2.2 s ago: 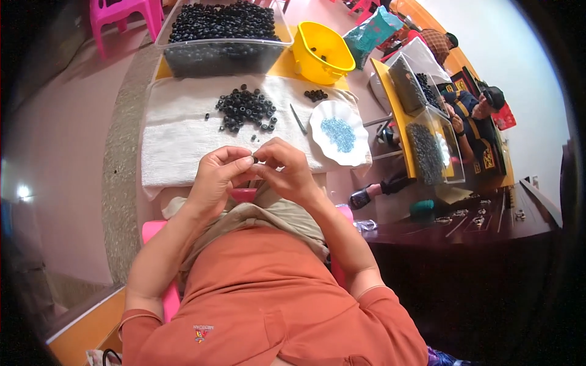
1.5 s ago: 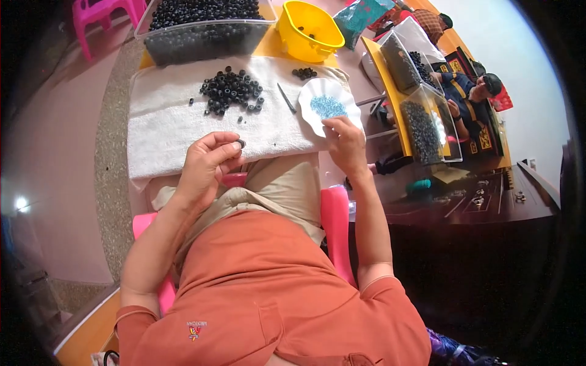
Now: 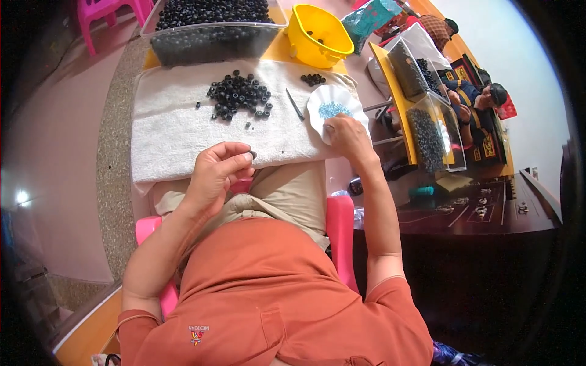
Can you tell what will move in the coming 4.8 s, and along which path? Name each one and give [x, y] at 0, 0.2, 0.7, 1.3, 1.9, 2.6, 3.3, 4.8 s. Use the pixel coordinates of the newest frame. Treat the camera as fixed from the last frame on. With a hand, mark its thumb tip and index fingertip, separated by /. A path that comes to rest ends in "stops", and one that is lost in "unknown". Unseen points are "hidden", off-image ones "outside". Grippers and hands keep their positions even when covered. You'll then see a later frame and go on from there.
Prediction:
left hand: [247, 157]/[248, 150] [247, 158]/[248, 152] [248, 158]/[248, 153] [249, 159]/[249, 154] [249, 159]/[250, 154] [253, 161]/[256, 154] [325, 141]/[326, 142] [304, 143]/[310, 145]
right hand: [331, 127]/[330, 127] [333, 128]/[330, 128] [332, 125]/[332, 127] [331, 130]/[329, 128] [330, 131]/[329, 129] [335, 129]/[335, 127] [338, 140]/[351, 134] [312, 150]/[313, 139]

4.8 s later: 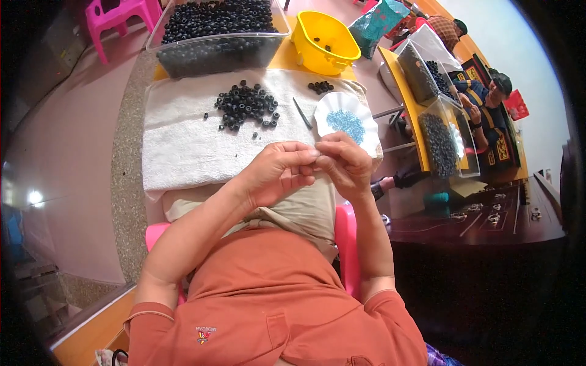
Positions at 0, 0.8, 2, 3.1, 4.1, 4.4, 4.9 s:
black ring bead: hidden [307, 163] [281, 167] hidden hidden hidden hidden
black ring bead: [255, 135] [255, 135] [255, 135] [261, 136] [271, 137] [267, 146] [261, 165]
left hand: [310, 152]/[316, 154] [301, 161]/[303, 156] [276, 167]/[274, 164] [244, 159]/[245, 155] [248, 161]/[246, 157] [249, 161]/[248, 158] [253, 164]/[257, 160]
right hand: [318, 159]/[318, 148] [314, 163]/[313, 157] [286, 178]/[281, 165] [267, 142]/[266, 135] [277, 131]/[274, 130] [277, 138]/[275, 136] [268, 158]/[268, 154]

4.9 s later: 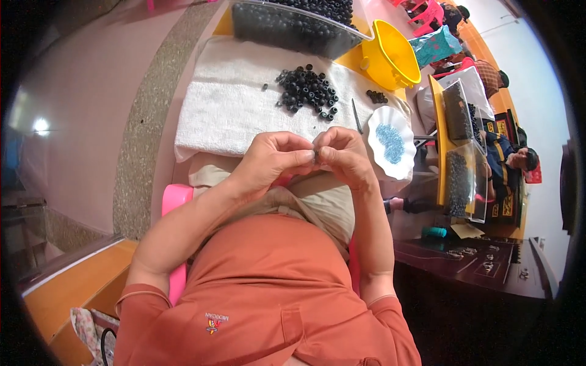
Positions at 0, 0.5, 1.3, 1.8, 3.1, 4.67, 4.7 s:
black ring bead: [317, 156] [317, 166] [312, 144] [317, 150] [314, 149] hidden hidden
left hand: [309, 153]/[311, 149] [314, 163]/[312, 159] [303, 143]/[299, 139] [310, 151]/[306, 147] [310, 155]/[306, 150] [306, 149]/[302, 147] [306, 149]/[302, 147]
right hand: [323, 151]/[323, 146] [321, 159]/[320, 158] [316, 154]/[317, 143] [319, 154]/[318, 146] [321, 158]/[317, 146] [310, 157]/[314, 143] [310, 157]/[315, 143]

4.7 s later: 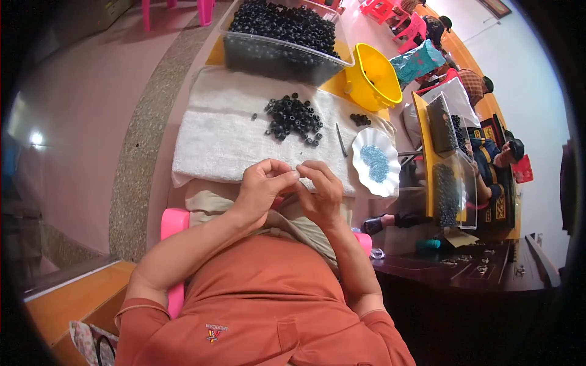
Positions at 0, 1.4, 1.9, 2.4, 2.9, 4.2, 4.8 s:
black ring bead: hidden hidden hidden hidden [272, 135] [285, 142] [293, 148]
left hand: [293, 174]/[290, 172] [285, 175]/[283, 172] [288, 173]/[286, 170] [288, 171]/[286, 168] [287, 170]/[284, 168] [274, 159]/[272, 156] [274, 158]/[272, 156]
right hand: [297, 181]/[301, 168] [398, 83]/[401, 77] [304, 135]/[304, 126] [277, 139]/[276, 132] [279, 139]/[280, 135] [288, 146]/[291, 140] [295, 155]/[295, 146]

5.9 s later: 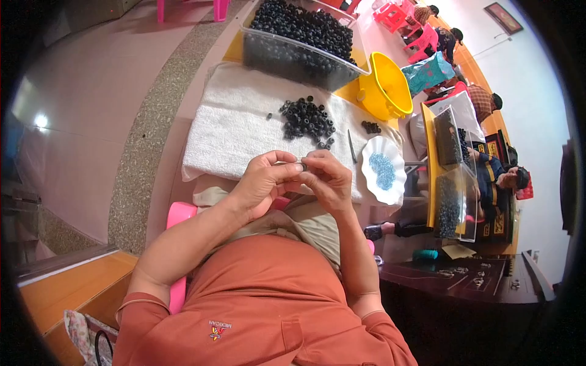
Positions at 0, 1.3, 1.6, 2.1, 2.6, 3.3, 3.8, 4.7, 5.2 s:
black ring bead: [303, 166] [302, 169] [304, 171] [306, 179] [307, 182] stops
left hand: [296, 166]/[295, 160] [297, 170]/[296, 165] [298, 172]/[297, 166] [300, 179]/[300, 174] [301, 182]/[301, 177] [302, 184]/[302, 180] stops
right hand: [302, 177]/[303, 162] [302, 177]/[305, 164] [304, 180]/[305, 168] [367, 178]/[368, 171] [381, 174]/[382, 166] [378, 174]/[377, 171] [376, 173]/[376, 171] [386, 168]/[386, 162] [376, 173]/[374, 170]

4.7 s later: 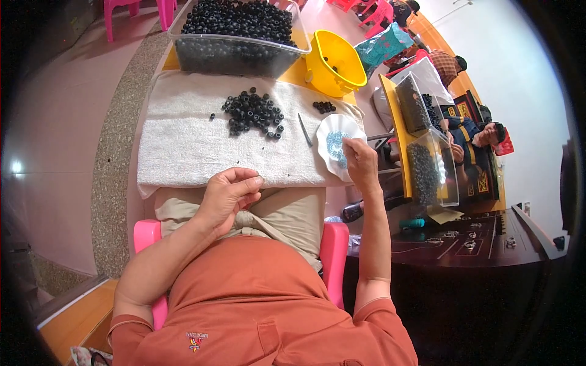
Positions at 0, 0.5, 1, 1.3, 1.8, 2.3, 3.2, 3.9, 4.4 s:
left hand: [256, 180]/[256, 176] [258, 181]/[257, 177] [261, 181]/[262, 175] [261, 181]/[261, 176] [264, 184]/[264, 180] [254, 173]/[255, 171] [254, 172]/[253, 169] [252, 171]/[252, 168] [250, 169]/[250, 167]
right hand: [347, 146]/[345, 140] [335, 153]/[333, 150] [273, 178]/[271, 175] [272, 179]/[272, 176] [273, 186]/[274, 184] [265, 184]/[262, 170] [275, 141]/[278, 132] [263, 136]/[265, 126] [251, 135]/[249, 125]

